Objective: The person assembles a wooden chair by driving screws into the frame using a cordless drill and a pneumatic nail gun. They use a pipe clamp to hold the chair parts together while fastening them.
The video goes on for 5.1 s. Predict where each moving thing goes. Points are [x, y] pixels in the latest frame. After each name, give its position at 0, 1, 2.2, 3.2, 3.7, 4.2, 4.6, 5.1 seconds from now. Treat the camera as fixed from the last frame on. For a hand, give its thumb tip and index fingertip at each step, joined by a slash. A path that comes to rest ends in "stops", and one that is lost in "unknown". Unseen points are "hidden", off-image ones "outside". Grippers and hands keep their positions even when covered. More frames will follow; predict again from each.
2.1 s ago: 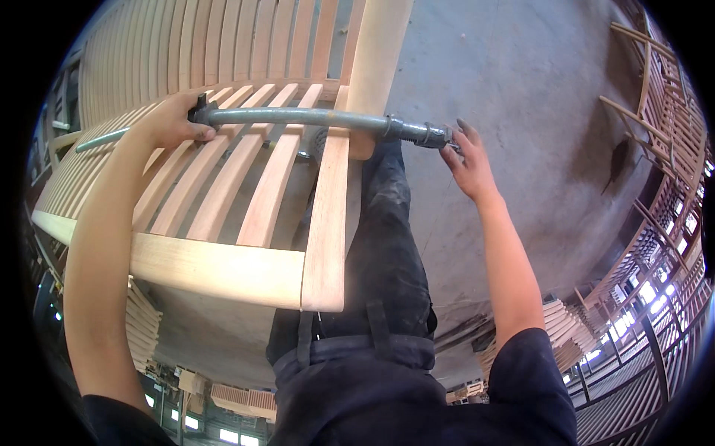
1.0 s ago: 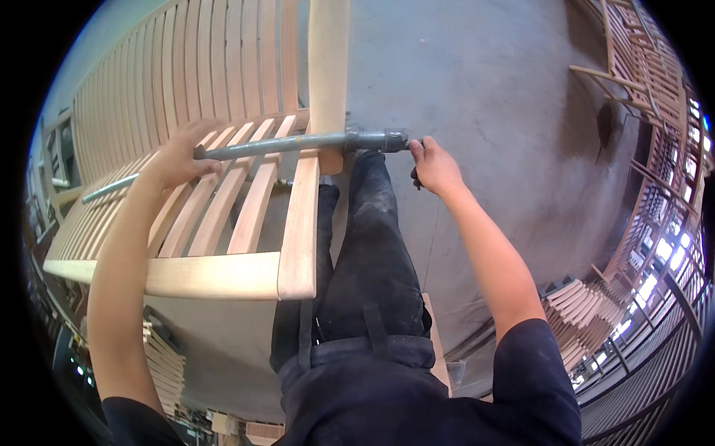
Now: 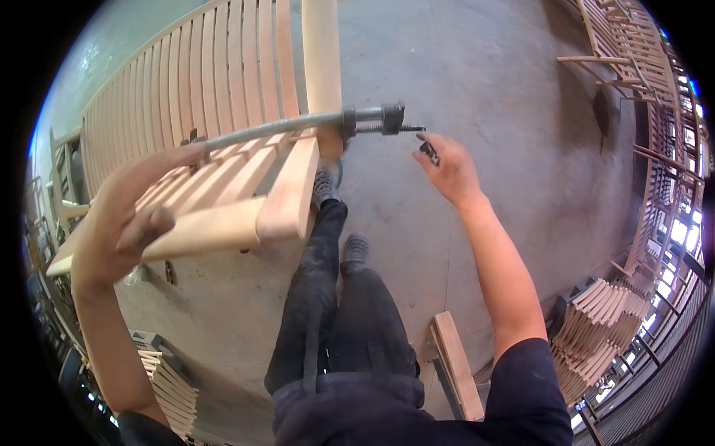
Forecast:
metal pipe clamp: [302, 123] [435, 97] [222, 152] stops
green cordless drill: hidden hidden [244, 227] [241, 224] [280, 217] [269, 174] [269, 172] [275, 172]
yellow pneumatic angle driver: hidden hidden [263, 199] [245, 201] stops
long drill bit: hidden hidden hidden [221, 211] [281, 172] [266, 158] [269, 156] [273, 154]
left hand: [183, 205]/[194, 150] [205, 233]/[182, 216] [289, 199]/[287, 202] [250, 231]/[239, 226] [280, 227]/[280, 211] [271, 196]/[273, 178] [271, 190]/[270, 171] [275, 195]/[278, 169]
right hand: [416, 155]/[422, 142] [470, 89]/[465, 84] [365, 144]/[322, 161] [316, 139]/[400, 108] [290, 162]/[384, 129] [292, 163]/[375, 128] [291, 172]/[375, 122] [299, 162]/[404, 125]

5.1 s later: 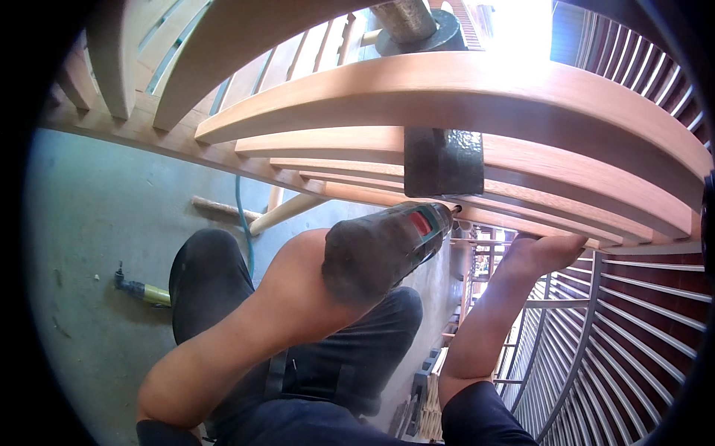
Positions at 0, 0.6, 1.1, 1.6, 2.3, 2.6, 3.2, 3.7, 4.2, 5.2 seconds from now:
green cordless drill: [385, 245] [378, 243] [367, 244] [375, 257] [400, 280] [412, 274] hidden hidden hidden [89, 345]
long drill bit: [456, 213] [456, 212] [459, 214] [419, 203] [362, 209] [368, 210] hidden hidden hidden [52, 313]
left hand: [385, 287]/[375, 242] [379, 283]/[370, 248] [390, 287]/[372, 245] [359, 291]/[354, 267] [352, 320]/[337, 310] [356, 316]/[346, 315] [373, 313]/[351, 313] [362, 315]/[342, 314] [343, 309]/[329, 311] [100, 366]/[84, 353]
right hand: [593, 224]/[581, 219] [598, 220]/[600, 222] [586, 221]/[573, 219] [580, 228]/[573, 216] [592, 251]/[595, 220] [583, 254]/[585, 224] [579, 248]/[583, 218] [571, 247]/[576, 218] [573, 246]/[576, 223] [569, 208]/[560, 200]

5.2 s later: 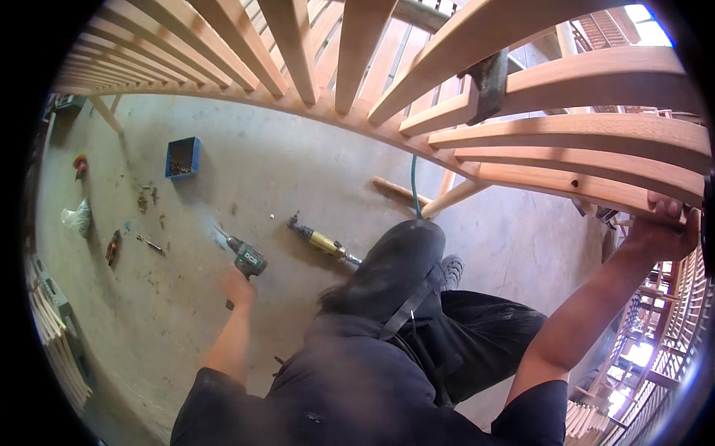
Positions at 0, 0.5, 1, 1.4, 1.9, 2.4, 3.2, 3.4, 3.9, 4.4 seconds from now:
yellow pneumatic angle driver: [322, 241] [334, 239] [336, 213] [404, 206] [538, 254] [537, 255] [510, 222] [522, 245] [422, 221] [359, 231]
left hand: [247, 281]/[237, 267] [316, 229]/[311, 232] [341, 213]/[337, 209] [399, 219]/[398, 190] [499, 245]/[494, 213] [555, 238]/[550, 225] [534, 204]/[527, 214] [539, 241]/[534, 225] [382, 171]/[386, 156] [316, 187]/[326, 197]
right hand: [692, 218]/[685, 209] [687, 209]/[678, 198] [703, 218]/[690, 218] [708, 226]/[696, 223] [706, 229]/[693, 229] [696, 232]/[689, 209] [687, 200]/[677, 179] [652, 233]/[663, 220] [424, 260]/[436, 244] [384, 257]/[396, 236]

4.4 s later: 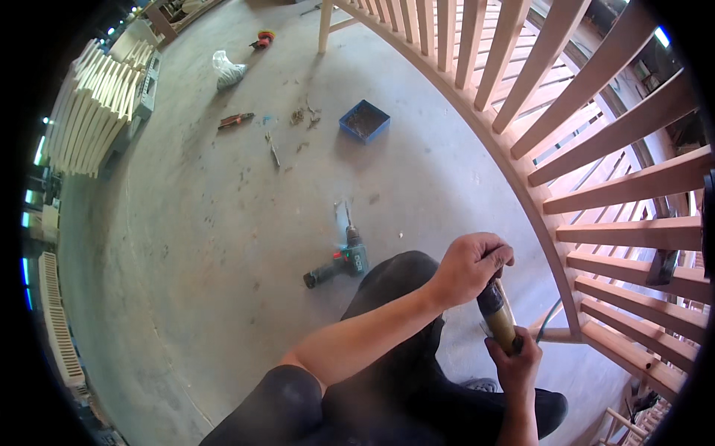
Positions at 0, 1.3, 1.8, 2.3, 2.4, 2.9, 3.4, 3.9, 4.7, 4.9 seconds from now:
green cordless drill: [351, 260] [351, 260] [351, 260] [351, 260] [351, 260] [351, 260] [353, 262] [351, 268] [355, 294] [354, 294]
yellow pneumatic angle driver: [498, 312] [451, 285] [442, 263] [407, 280] [403, 278] [413, 252] [425, 257] [416, 267] [428, 275] [428, 275]
long drill bit: [347, 213] [347, 213] [347, 213] hidden hidden hidden [350, 215] [357, 217] [370, 243] [371, 243]
left hand: [510, 254]/[508, 268] [468, 225]/[467, 241] [464, 251]/[456, 248] [441, 225]/[445, 219] [434, 219]/[437, 219] [396, 183]/[400, 191] [347, 281]/[331, 251] [337, 278]/[336, 256] [336, 293]/[335, 286] [339, 291]/[336, 283]
right hand: [490, 346]/[510, 335] [440, 313]/[457, 300] [480, 240]/[462, 262] [466, 226]/[468, 236] [443, 238]/[449, 237] [419, 225]/[409, 233] [414, 274]/[428, 274] [411, 267]/[428, 258] [347, 264]/[346, 267] [353, 262]/[352, 267]

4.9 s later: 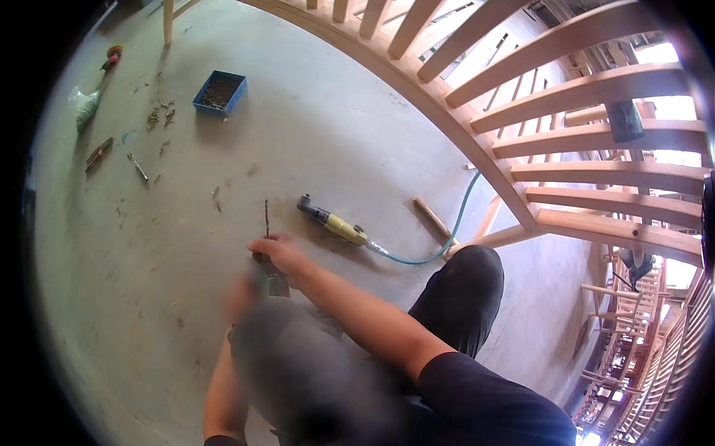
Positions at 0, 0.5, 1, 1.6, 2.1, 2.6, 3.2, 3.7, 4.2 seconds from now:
green cordless drill: [271, 279] [258, 277] [268, 286] [264, 285] [268, 287] [253, 293] [262, 290] stops
yellow pneumatic angle driver: [337, 225] [337, 225] [337, 225] [337, 225] [337, 225] [337, 225] [337, 225] [342, 195] [472, 234]
long drill bit: [267, 216] [276, 221] [293, 223] [284, 228] [272, 231] [285, 213] [265, 227] [249, 156] [404, 100]
left hand: [257, 283]/[251, 275] [250, 289]/[243, 278] [271, 293]/[263, 286] [265, 296]/[258, 282] [260, 286]/[257, 278] [243, 291]/[236, 268] [249, 215]/[260, 224] [249, 146]/[256, 145] [416, 99]/[421, 110]
right hand: [252, 244]/[254, 250] [257, 230]/[256, 240] [266, 236]/[268, 246] [281, 221]/[268, 244] [268, 225]/[268, 239] [286, 225]/[290, 235] [344, 245]/[360, 218] [364, 226]/[364, 202] [494, 276]/[501, 233]

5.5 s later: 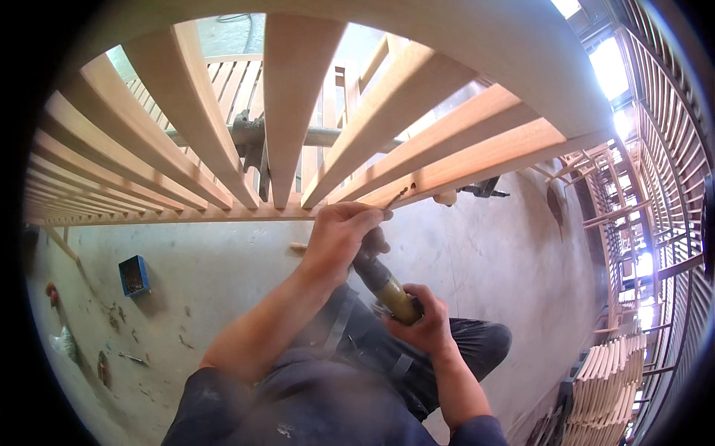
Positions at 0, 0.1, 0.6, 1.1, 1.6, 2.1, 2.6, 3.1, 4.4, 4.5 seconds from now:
yellow pneumatic angle driver: [387, 290] [389, 287] [395, 283] [394, 282] [382, 273] [374, 271] [373, 271] [372, 273] [363, 275] [362, 273]
long drill bit: [395, 198] [400, 197] [405, 197] [404, 201] [402, 198] [392, 194] [389, 192] [387, 193] [370, 197] [368, 195]
left hand: [378, 213]/[385, 219] [382, 211]/[389, 217] [394, 204]/[398, 212] [397, 205]/[402, 209] [391, 208]/[391, 213] [386, 197]/[385, 203] [383, 197]/[381, 202] [382, 197]/[381, 205] [368, 195]/[371, 199] [367, 195]/[370, 199]
right hand: [388, 318]/[402, 290] [389, 315]/[404, 288] [392, 310]/[408, 283] [383, 309]/[403, 282] [360, 289]/[383, 269] [364, 290]/[382, 280] [362, 290]/[386, 287] [361, 295]/[383, 276] [360, 304]/[376, 280] [359, 302]/[376, 279]

